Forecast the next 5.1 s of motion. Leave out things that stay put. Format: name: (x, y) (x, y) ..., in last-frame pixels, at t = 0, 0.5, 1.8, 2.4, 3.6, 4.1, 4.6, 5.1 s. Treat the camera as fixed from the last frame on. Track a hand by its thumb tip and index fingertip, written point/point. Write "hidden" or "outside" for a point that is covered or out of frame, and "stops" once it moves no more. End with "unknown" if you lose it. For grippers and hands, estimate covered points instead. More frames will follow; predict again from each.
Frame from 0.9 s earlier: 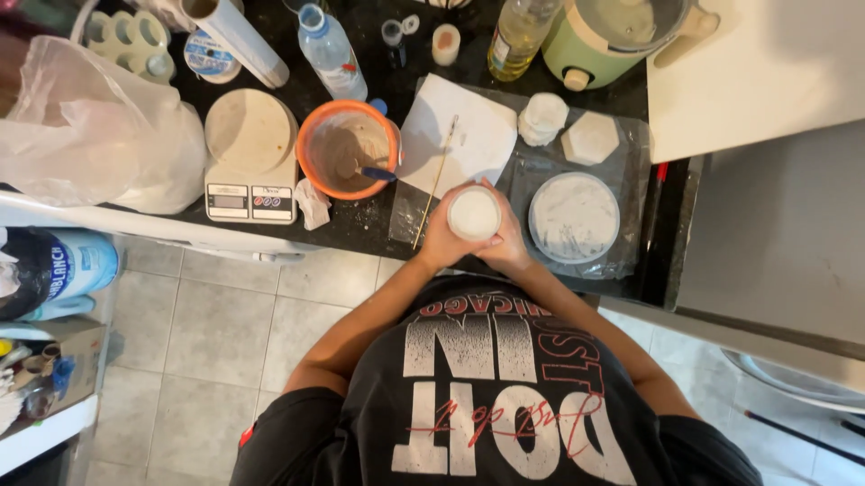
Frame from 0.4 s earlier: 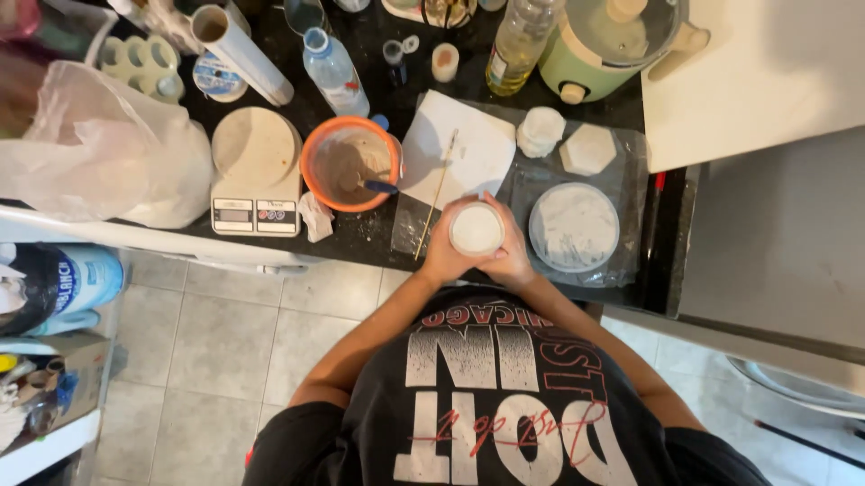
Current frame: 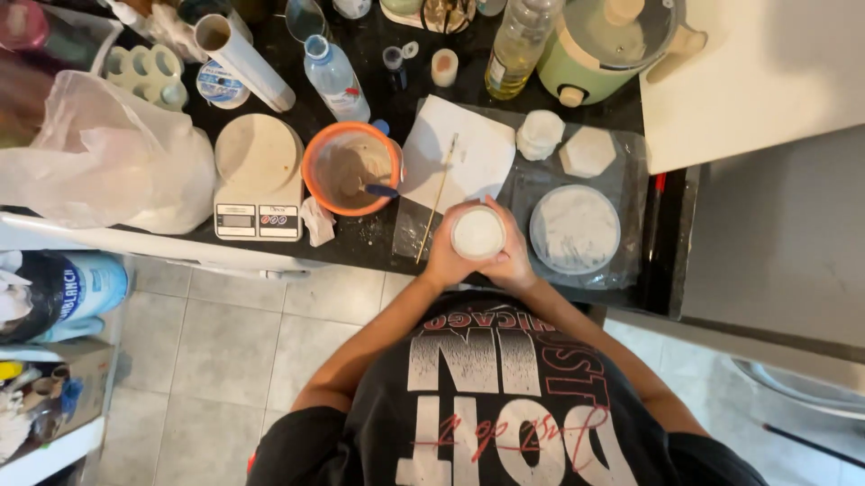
white paper sheet: (457, 155) (457, 155) (461, 156) (451, 137) stops
thin wooden stick: (438, 198) (438, 198) (443, 195) (439, 167) stops
left hand: (499, 253)/(473, 201) (500, 254)/(473, 203) (483, 251)/(465, 202) (478, 247)/(462, 200) (493, 244)/(472, 199) stops
right hand: (470, 246)/(490, 191) (492, 245)/(487, 194) (491, 246)/(481, 201) (491, 240)/(477, 190) (514, 226)/(508, 187) (518, 221)/(512, 182) (507, 229)/(493, 200) (502, 229)/(494, 198)

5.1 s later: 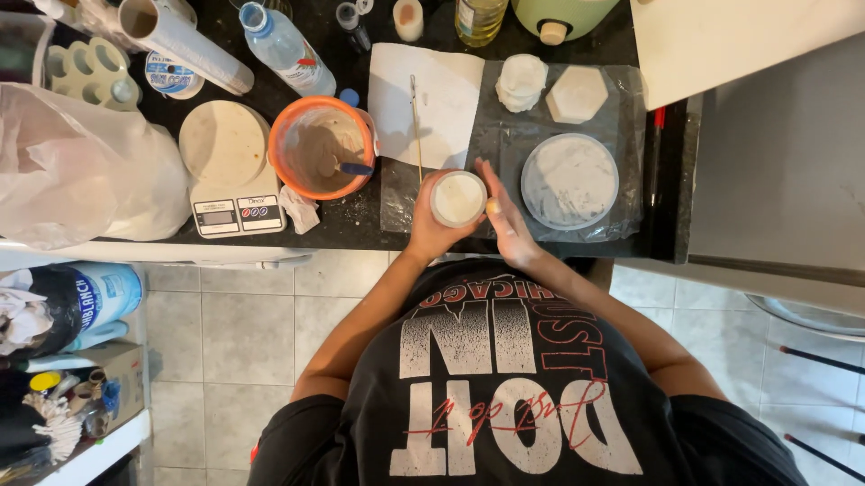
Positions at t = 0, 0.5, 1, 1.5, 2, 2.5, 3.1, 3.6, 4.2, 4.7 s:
right hand: (487, 203)/(476, 170) (491, 198)/(476, 166) (512, 176)/(473, 157) (512, 181)/(485, 149) (492, 202)/(475, 167) (537, 246)/(544, 228) (525, 235)/(547, 213) (527, 234)/(541, 213) (535, 217)/(544, 191) (469, 155)/(430, 134)

